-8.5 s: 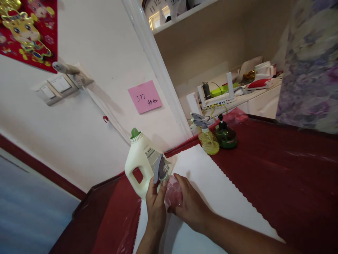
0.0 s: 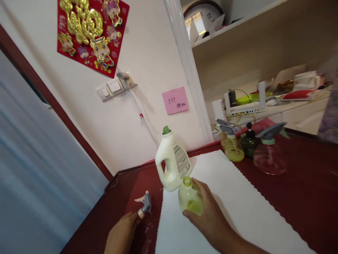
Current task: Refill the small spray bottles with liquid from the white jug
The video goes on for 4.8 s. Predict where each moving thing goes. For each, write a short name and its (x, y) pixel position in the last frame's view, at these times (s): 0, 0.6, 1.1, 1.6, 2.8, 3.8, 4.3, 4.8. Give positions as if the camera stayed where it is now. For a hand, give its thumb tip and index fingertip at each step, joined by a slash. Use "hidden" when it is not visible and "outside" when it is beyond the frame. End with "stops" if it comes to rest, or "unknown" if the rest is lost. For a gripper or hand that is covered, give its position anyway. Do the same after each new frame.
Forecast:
white jug with green spout: (173, 161) (173, 161) (173, 161) (151, 179) (143, 186) (139, 181) stops
smooth yellow-green bottle: (190, 198) (201, 186) stops
left hand: (140, 215)/(143, 223) (149, 184)/(146, 178) (164, 157)/(162, 161) (141, 168)/(137, 158) (141, 196)/(159, 174) (143, 190)/(162, 172) (143, 189)/(163, 171) (140, 189)/(163, 171)
right hand: (190, 210)/(192, 180) (201, 194)/(203, 173) stops

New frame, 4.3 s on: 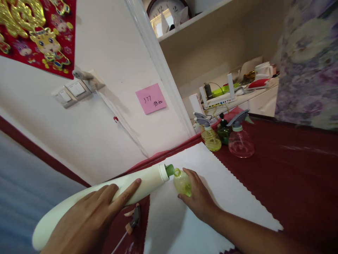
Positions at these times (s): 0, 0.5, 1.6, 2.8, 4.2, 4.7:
white jug with green spout: (104, 200) (103, 199) (101, 197) (100, 195) stops
left hand: (116, 206)/(137, 180) (111, 208)/(137, 180) (107, 206)/(138, 178) (109, 208)/(142, 176) stops

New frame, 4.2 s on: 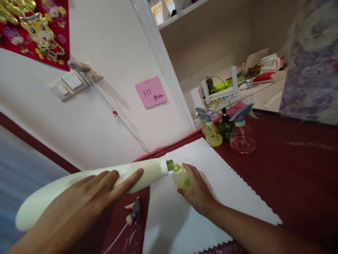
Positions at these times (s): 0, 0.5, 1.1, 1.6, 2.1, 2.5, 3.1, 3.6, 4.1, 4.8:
left hand: (104, 201)/(141, 172) (107, 201)/(141, 171) (104, 198)/(141, 170) (106, 197)/(142, 170) (102, 196)/(142, 170) (100, 196)/(142, 170) (102, 192)/(143, 169) (103, 193)/(143, 169) (103, 190)/(144, 168) (102, 185)/(145, 167)

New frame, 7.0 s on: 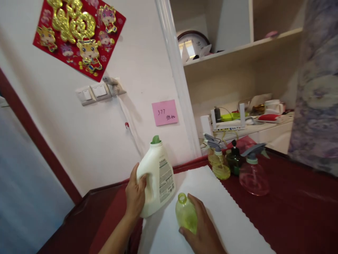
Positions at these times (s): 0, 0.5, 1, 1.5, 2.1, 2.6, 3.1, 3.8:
smooth yellow-green bottle: (186, 214) (185, 212) (189, 214) (189, 218) (188, 223) (187, 222) (184, 216) (182, 212)
grey spray head with peach collar and tube: (124, 245) (124, 245) (124, 245) (124, 245) (124, 252) (120, 248) (92, 210) (148, 158)
left hand: (143, 173)/(137, 164) (147, 176)/(136, 167) (136, 196)/(126, 180) (106, 245)/(111, 232) outside outside/(120, 250) (93, 226)/(98, 217) (153, 164)/(153, 161)
right hand: (188, 228)/(189, 197) (186, 230)/(188, 195) (186, 222)/(194, 194) (184, 225)/(193, 196) (182, 229)/(191, 200) (183, 228)/(189, 201) (185, 230)/(186, 198) (183, 232)/(185, 196)

